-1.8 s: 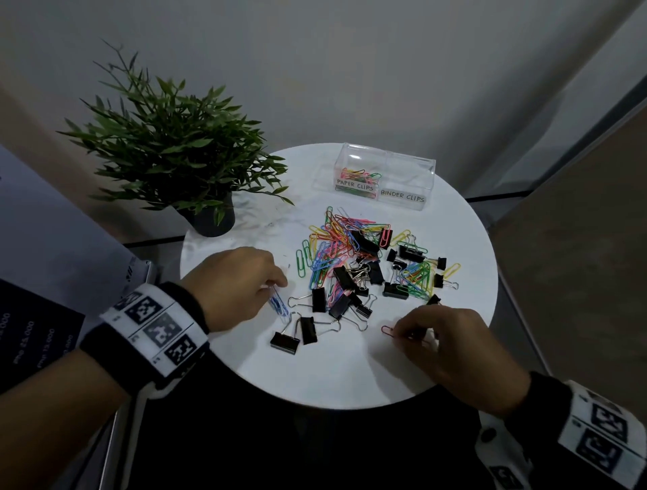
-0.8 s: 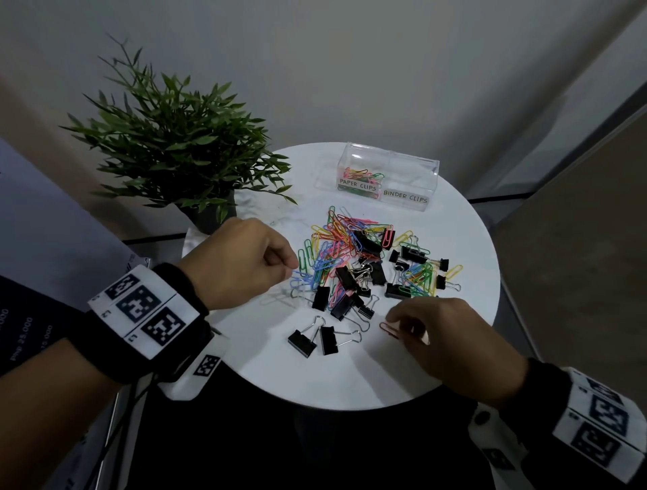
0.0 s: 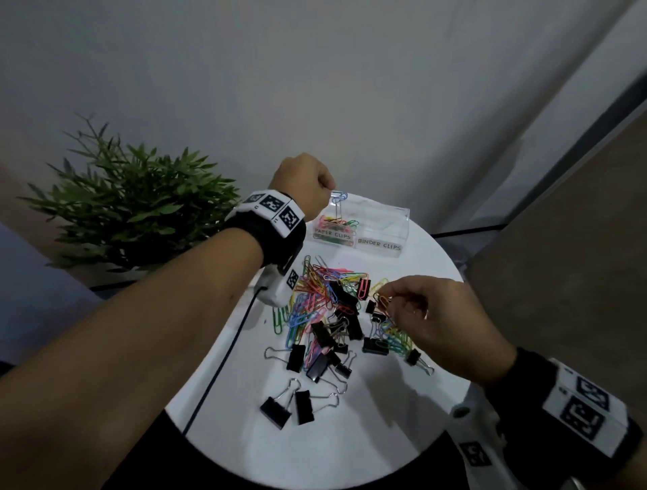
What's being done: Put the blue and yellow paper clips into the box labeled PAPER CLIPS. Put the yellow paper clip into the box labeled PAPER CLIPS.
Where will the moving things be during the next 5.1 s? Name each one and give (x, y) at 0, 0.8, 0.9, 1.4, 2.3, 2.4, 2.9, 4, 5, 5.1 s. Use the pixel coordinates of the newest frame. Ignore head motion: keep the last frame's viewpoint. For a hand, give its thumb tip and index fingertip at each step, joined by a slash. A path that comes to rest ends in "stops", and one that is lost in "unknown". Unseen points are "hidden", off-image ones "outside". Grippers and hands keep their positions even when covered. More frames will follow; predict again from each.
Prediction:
red paper clip: (381, 300) (350, 210) (343, 206) hidden hidden hidden hidden hidden hidden hidden
left hand: (322, 186)/(333, 187) (303, 243)/(316, 239) (302, 270)/(315, 267) (278, 344)/(291, 338) (294, 360)/(307, 350) (287, 358)/(301, 349) (264, 343)/(278, 335) (260, 317)/(260, 315) (345, 216)/(348, 207) (338, 266)/(345, 253)
right hand: (397, 301)/(377, 299) (361, 205)/(350, 203) (356, 200)/(344, 201) (349, 214)/(335, 217) (420, 420)/(428, 427) (413, 412)/(425, 420) (396, 387)/(388, 393) (352, 212)/(344, 214) (375, 270)/(368, 261) (387, 307)/(376, 295)

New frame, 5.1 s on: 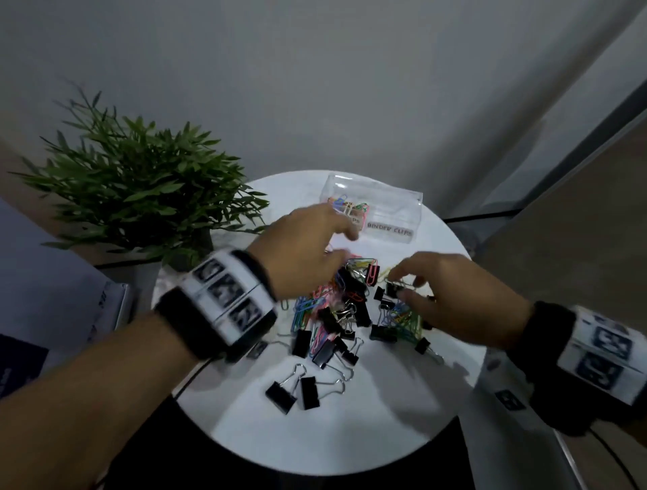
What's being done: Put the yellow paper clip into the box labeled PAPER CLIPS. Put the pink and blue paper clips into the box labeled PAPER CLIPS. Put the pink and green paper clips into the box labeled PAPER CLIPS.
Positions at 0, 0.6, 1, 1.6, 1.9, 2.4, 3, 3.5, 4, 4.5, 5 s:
green paper clip: hidden hidden hidden hidden hidden (310, 339) (316, 339) (317, 294) (361, 185) hidden hidden
pink and blue paper clips: hidden hidden hidden hidden hidden (318, 354) (339, 340) (363, 250) (382, 184) (358, 184) hidden
large black binder clip: (281, 396) (256, 397) hidden hidden hidden hidden hidden hidden hidden hidden hidden
large black binder clip: (309, 392) (260, 356) (232, 336) hidden hidden hidden hidden hidden hidden hidden hidden
large black binder clip: (301, 343) (301, 343) (272, 311) hidden hidden hidden hidden hidden (273, 312) stops
large black binder clip: (323, 353) (323, 353) (251, 317) hidden hidden hidden hidden hidden (263, 350) stops
left hand: (348, 250)/(356, 237) (259, 437)/(276, 388) (220, 352)/(240, 322) (284, 356)/(308, 345) (307, 327)/(308, 330) (293, 331)/(287, 336) (298, 334)/(304, 343) (295, 291)/(301, 304) (342, 177)/(341, 183) (334, 201)/(342, 201) (290, 267)/(303, 270)
right hand: (398, 294)/(387, 281) (276, 485)/(263, 386) (245, 406)/(252, 364) (333, 345)/(338, 351) (333, 341)/(343, 347) (326, 343)/(337, 350) (348, 329)/(349, 336) (365, 254)/(369, 257) (390, 171)/(390, 177) (367, 171)/(365, 177) (354, 196)/(349, 202)

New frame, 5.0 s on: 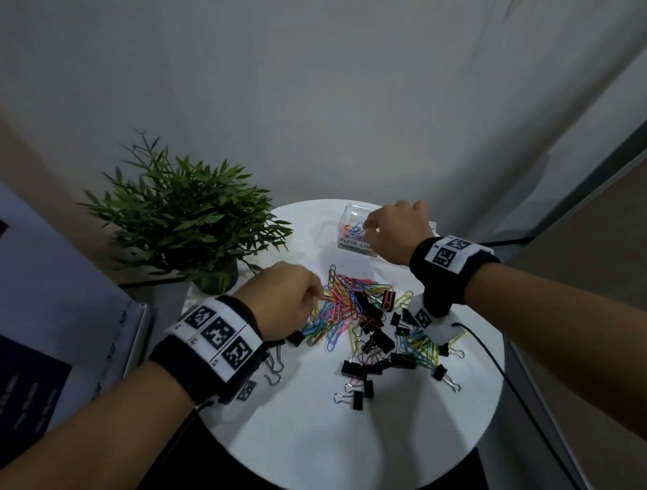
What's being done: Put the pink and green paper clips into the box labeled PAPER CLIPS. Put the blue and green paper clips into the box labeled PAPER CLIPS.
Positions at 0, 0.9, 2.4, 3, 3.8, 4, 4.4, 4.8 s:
green paper clip: (305, 311) (305, 311) hidden (362, 218) hidden hidden hidden hidden
pink paper clip: hidden hidden (385, 258) (384, 212) hidden hidden hidden hidden
light blue paper clips: hidden (331, 389) (331, 389) (331, 389) (331, 389) (331, 389) (325, 376) hidden
large black binder clip: (295, 337) (304, 399) (315, 390) stops
left hand: (312, 292)/(324, 295) (301, 364)/(317, 367) (313, 295)/(298, 284) (356, 216)/(347, 220) (368, 246)/(372, 245) (345, 346)/(349, 348) (310, 372)/(319, 374) (318, 369)/(325, 369)
right hand: (371, 226)/(367, 231) (368, 294)/(365, 299) (386, 256)/(382, 251) (384, 217)/(385, 206) (396, 248)/(389, 245) (419, 331)/(411, 336) (389, 419)/(363, 402) (384, 344)/(370, 346)

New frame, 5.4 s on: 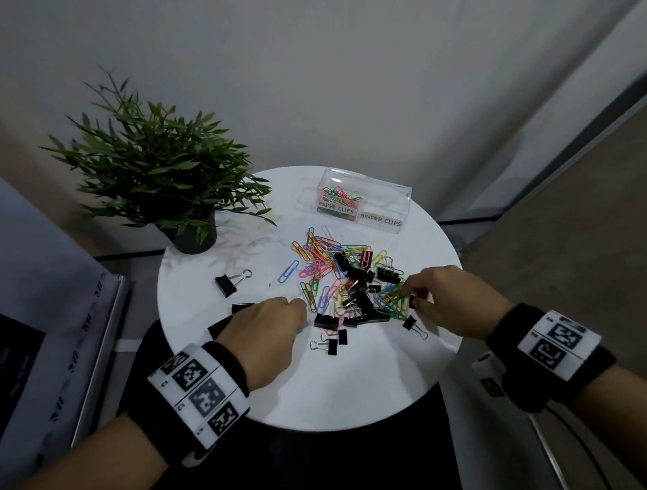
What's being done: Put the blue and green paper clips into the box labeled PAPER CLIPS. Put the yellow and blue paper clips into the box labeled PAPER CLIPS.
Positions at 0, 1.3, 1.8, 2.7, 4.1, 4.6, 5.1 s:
green paper clip: (402, 300) (394, 237) (342, 174) hidden hidden hidden hidden
yellow paper clip: (424, 290) (424, 290) (424, 290) (424, 290) (428, 306) (425, 306) (423, 253)
orange-yellow paper clip: hidden hidden hidden hidden (306, 319) (310, 308) (301, 289)
left hand: (289, 323)/(300, 321) (265, 392)/(287, 379) (287, 345)/(312, 341) (347, 187)/(360, 192) (298, 305)/(299, 313) (295, 309)/(307, 307) (294, 292)/(312, 288)
right hand: (418, 299)/(401, 297) (396, 237)/(393, 236) (354, 177)/(345, 176) (395, 209)/(389, 200) (438, 308)/(427, 306) (442, 307)/(438, 313) (432, 258)/(425, 255)

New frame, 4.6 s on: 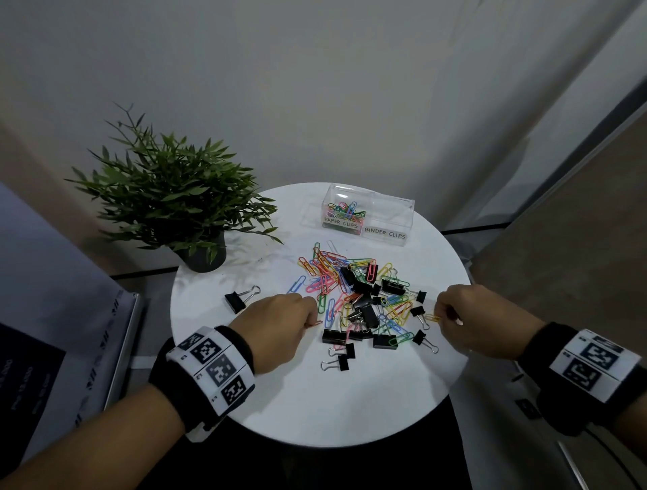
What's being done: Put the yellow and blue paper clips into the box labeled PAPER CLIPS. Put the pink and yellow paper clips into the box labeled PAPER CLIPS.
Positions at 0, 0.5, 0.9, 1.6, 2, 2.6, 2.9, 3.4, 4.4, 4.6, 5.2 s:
yellow paper clip: (432, 318) (427, 266) (391, 228) hidden hidden hidden hidden hidden hidden hidden hidden
orange-yellow paper clip: (316, 323) (307, 304) (323, 227) hidden hidden hidden hidden hidden hidden hidden hidden
blue paper clip: hidden hidden hidden hidden hidden hidden hidden hidden hidden (405, 308) (354, 191)
large black binder clip: (334, 336) (334, 336) (334, 336) (334, 336) (334, 336) (335, 336) (336, 336) (322, 339) (298, 341) stops
left hand: (301, 325)/(313, 322) (300, 307)/(318, 303) (322, 237)/(332, 234) (342, 203)/(344, 205) (348, 209)/(351, 210) (343, 315)/(353, 315) (320, 327)/(330, 324) (331, 338)/(337, 332) (296, 276)/(284, 278) (298, 271)/(292, 275) (336, 200)/(344, 199)
right hand: (448, 319)/(444, 325) (435, 270)/(428, 267) (394, 222)/(385, 221) (360, 198)/(357, 205) (355, 211)/(356, 211) (411, 350)/(402, 340) (406, 345)/(408, 352) (418, 317)/(402, 319) (415, 323)/(422, 336) (410, 308)/(407, 317) (368, 194)/(359, 194)

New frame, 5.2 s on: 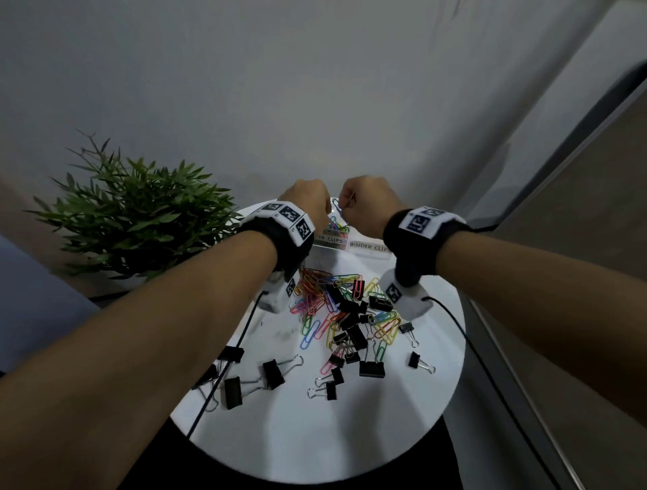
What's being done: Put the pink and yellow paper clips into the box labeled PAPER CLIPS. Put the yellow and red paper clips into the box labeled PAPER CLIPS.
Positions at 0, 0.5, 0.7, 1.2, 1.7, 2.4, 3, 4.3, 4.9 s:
light blue paper clip: (309, 334) (309, 334) (309, 334) (310, 336) (317, 353) hidden hidden hidden hidden
yellow paper clip: hidden hidden hidden hidden hidden (389, 327) (379, 331) (322, 209) hidden
left hand: (319, 216)/(328, 215) (319, 232)/(331, 230) (317, 280)/(327, 286) (305, 346)/(303, 346) (303, 347)/(307, 348) (312, 354)/(317, 364) (326, 353)/(315, 364) (293, 358)/(298, 355) (310, 238)/(313, 241)
right hand: (351, 210)/(342, 210) (348, 223)/(340, 213) (372, 244)/(363, 240) (410, 336)/(394, 339) (404, 337)/(409, 352) (401, 322)/(404, 330) (381, 330)/(402, 340) (334, 203)/(336, 207) (368, 234)/(355, 231)

